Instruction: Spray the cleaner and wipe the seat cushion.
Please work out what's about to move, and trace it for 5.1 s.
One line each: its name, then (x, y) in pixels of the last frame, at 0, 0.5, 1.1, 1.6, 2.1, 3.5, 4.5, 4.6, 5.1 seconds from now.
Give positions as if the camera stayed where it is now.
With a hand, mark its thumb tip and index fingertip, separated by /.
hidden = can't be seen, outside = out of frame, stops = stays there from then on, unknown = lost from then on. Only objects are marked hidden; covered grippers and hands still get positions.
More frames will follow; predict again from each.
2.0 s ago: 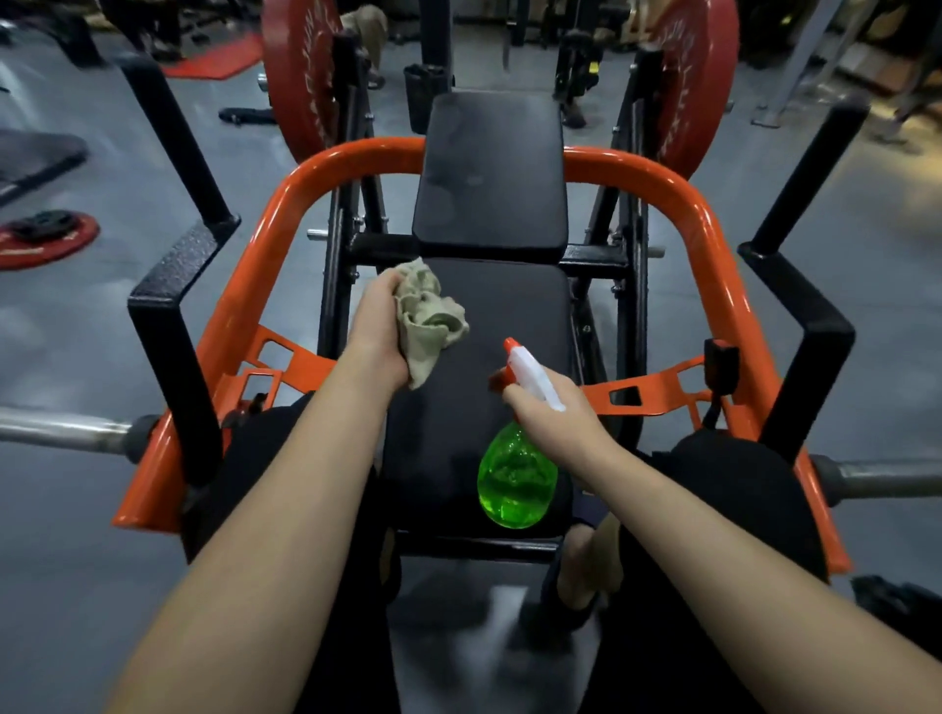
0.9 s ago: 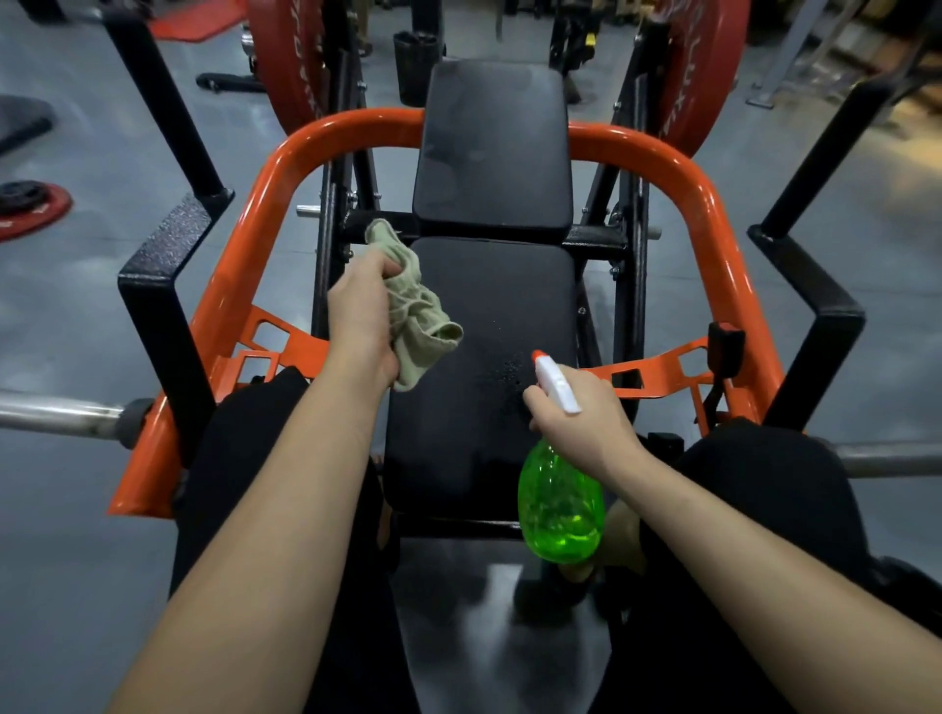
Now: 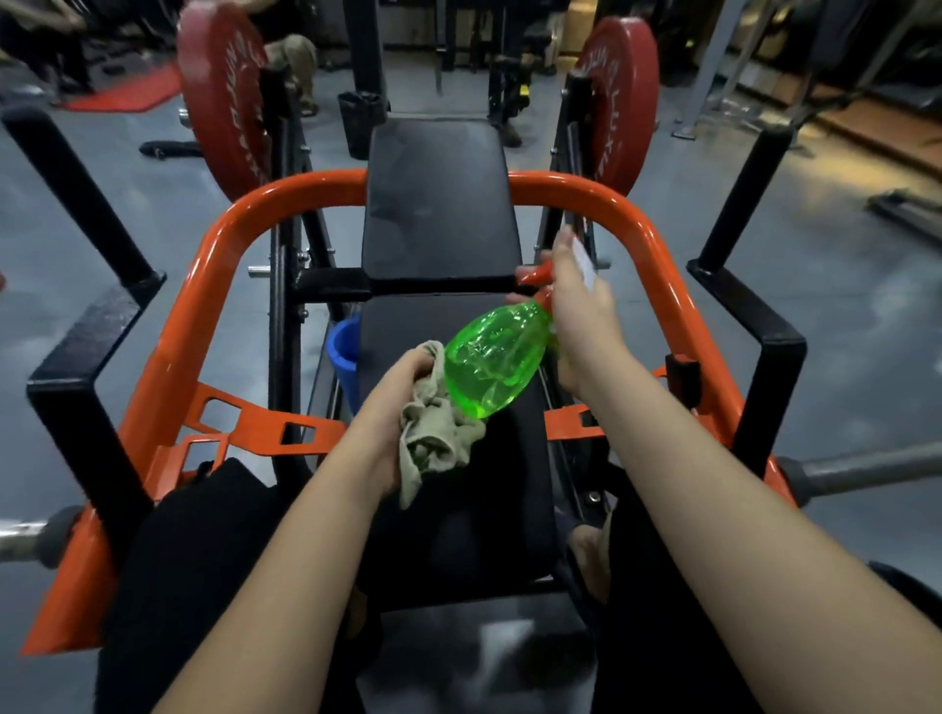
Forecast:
green spray bottle: (508, 346) (509, 352) (758, 259) (802, 247) (777, 276) stops
pale green cleaning cloth: (433, 427) (447, 431) (467, 433) (461, 433) (481, 430) (484, 373) (499, 347) (509, 314) (512, 443)
left hand: (451, 370)/(435, 380) (473, 367)/(468, 374) (471, 380)/(494, 397) (463, 373)/(487, 390) (479, 380)/(501, 390) (460, 500)/(409, 399) stops
right hand: (559, 230)/(546, 247) (460, 370)/(489, 340) (706, 287)/(810, 232) (746, 273)/(841, 273) (468, 477)/(473, 373) (488, 391)/(486, 350) (512, 378)/(508, 332) (510, 356)/(512, 310) (500, 480)/(508, 436)

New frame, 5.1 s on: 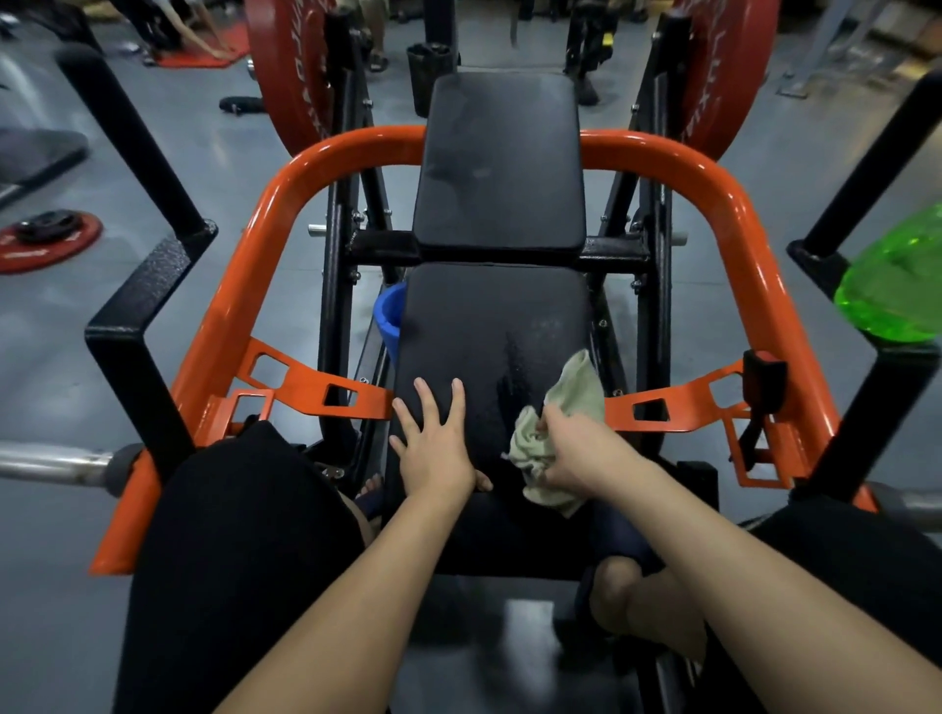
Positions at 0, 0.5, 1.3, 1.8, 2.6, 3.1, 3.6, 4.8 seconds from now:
pale green cleaning cloth: (553, 434) (559, 399) (553, 430) (527, 536) (551, 520) (543, 566) (564, 505) (578, 393)
right hand: (537, 473)/(550, 426) (572, 412)/(575, 379) (562, 428)/(566, 404) (518, 542)/(495, 508) (559, 497)/(543, 483) (529, 547)/(525, 523) (562, 494)/(557, 478) (600, 372)/(584, 359)

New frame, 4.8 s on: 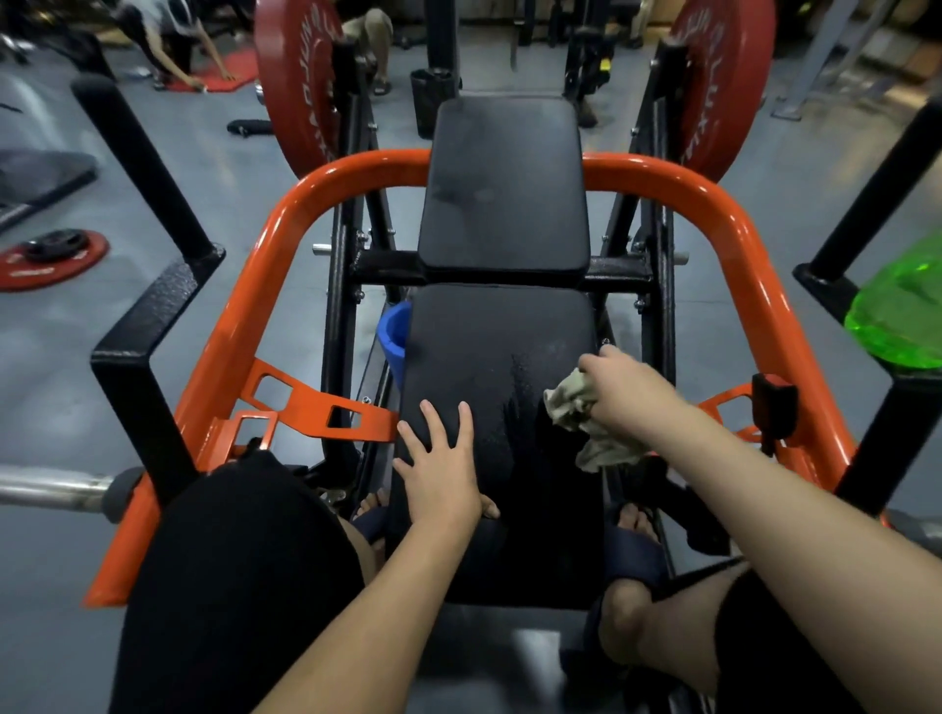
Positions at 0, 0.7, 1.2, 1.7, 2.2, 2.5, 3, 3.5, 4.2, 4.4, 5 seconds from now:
pale green cleaning cloth: (584, 415) (552, 328) (544, 338) (520, 302) (530, 389) (508, 337) (501, 287) (536, 387) (480, 298) (461, 306) (580, 326)
left hand: (497, 509)/(459, 399) (495, 506)/(459, 398) (495, 507)/(458, 399) (495, 506)/(458, 399) (497, 506)/(458, 399) (497, 506)/(459, 399) (494, 508)/(457, 400) (495, 506)/(460, 401) (486, 500)/(457, 399) (482, 496)/(457, 399) (496, 506)/(457, 397)
right hand: (606, 394)/(590, 380) (569, 300)/(571, 306) (547, 325)/(601, 301) (544, 304)/(535, 277) (543, 409)/(534, 392) (523, 347)/(522, 327) (515, 320)/(506, 277) (526, 364)/(518, 354) (481, 314)/(481, 297) (463, 328)/(471, 305) (587, 317)/(601, 310)

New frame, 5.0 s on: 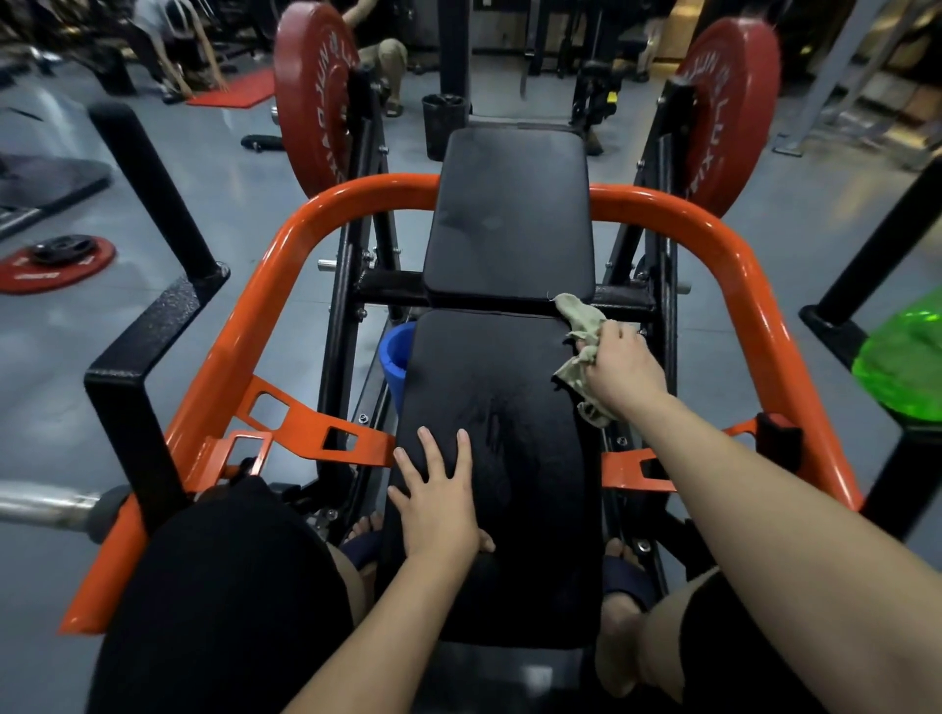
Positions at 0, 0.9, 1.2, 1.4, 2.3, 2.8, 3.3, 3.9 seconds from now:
pale green cleaning cloth: (583, 358) (405, 384) (483, 330) (524, 331) (436, 372) (556, 325) (412, 376) (534, 360)
right hand: (591, 349)/(605, 343) (411, 365)/(395, 341) (503, 333)/(480, 315) (546, 328)/(534, 311) (476, 382)/(457, 358) (559, 350)/(561, 331) (436, 385)/(400, 359) (509, 383)/(553, 337)

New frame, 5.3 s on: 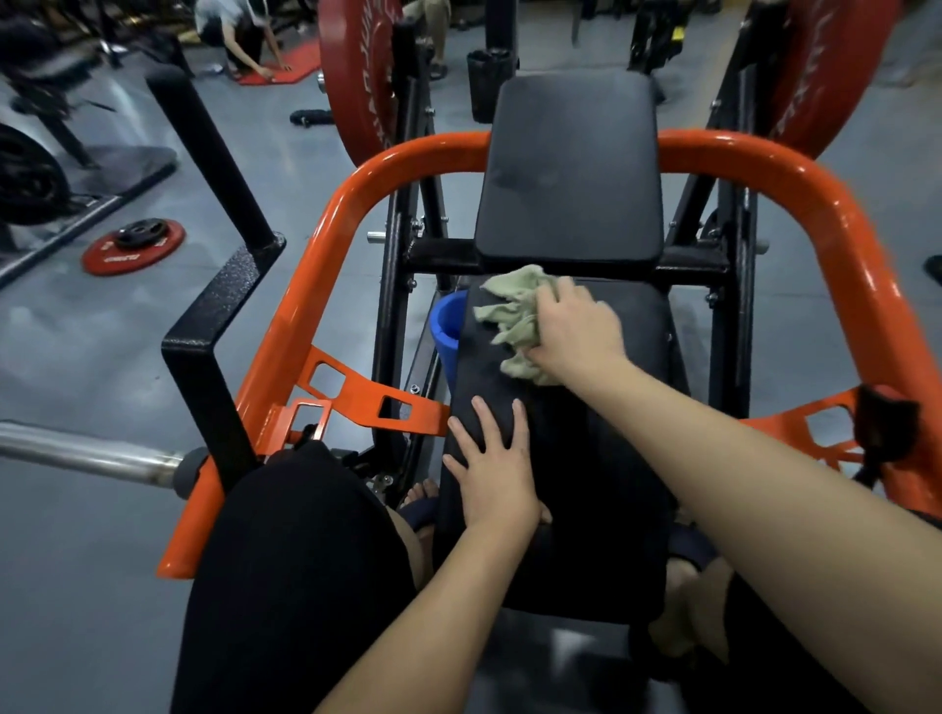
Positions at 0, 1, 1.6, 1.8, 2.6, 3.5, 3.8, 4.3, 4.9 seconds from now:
pale green cleaning cloth: (518, 319) (507, 318) (626, 298) (573, 293) (554, 249) (571, 258) (509, 276) (493, 308) (537, 424)
left hand: (547, 515)/(513, 400) (544, 512)/(512, 397) (550, 513)/(513, 396) (543, 510)/(513, 398) (526, 502)/(511, 396) (545, 513)/(512, 397) (535, 507)/(511, 396) (545, 513)/(513, 396) (546, 512)/(514, 415)
right hand: (525, 349)/(547, 303) (479, 364)/(519, 308) (617, 311)/(667, 289) (546, 303)/(601, 276) (550, 256)/(592, 245) (592, 264)/(609, 209) (494, 312)/(532, 255) (529, 319)/(523, 290) (559, 452)/(557, 423)

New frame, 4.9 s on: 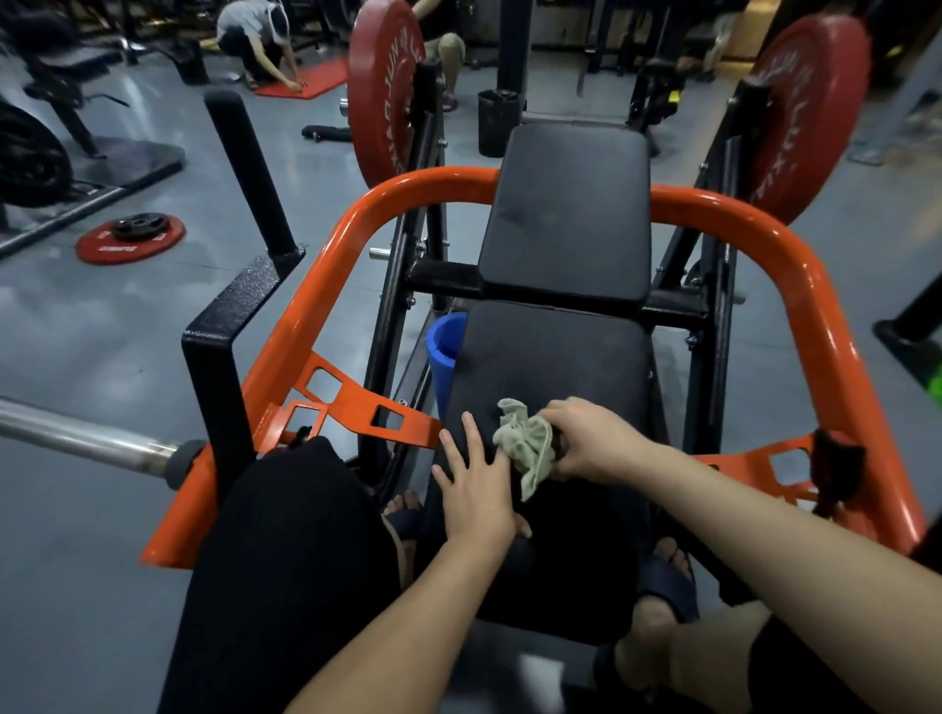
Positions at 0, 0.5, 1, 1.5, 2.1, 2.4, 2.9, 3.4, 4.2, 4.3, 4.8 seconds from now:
pale green cleaning cloth: (524, 443) (492, 395) (504, 323) (410, 433) (479, 340) (451, 441) (588, 399) (565, 472) (452, 464) (512, 434) (438, 457)
left hand: (526, 528)/(503, 433) (526, 520)/(415, 473) (524, 521)/(417, 470) (526, 525)/(419, 471) (524, 519)/(416, 469) (526, 521)/(417, 476) (529, 518)/(417, 471) (506, 515)/(419, 480) (478, 607)/(439, 526) (476, 608)/(443, 526) (481, 606)/(445, 531)
right hand: (543, 471)/(543, 443) (518, 397)/(510, 386) (526, 329)/(526, 308) (426, 438)/(439, 401) (496, 367)/(498, 319) (465, 456)/(455, 413) (600, 413)/(613, 391) (554, 504)/(591, 462) (475, 485)/(468, 452) (536, 459)/(534, 430) (444, 470)/(448, 455)

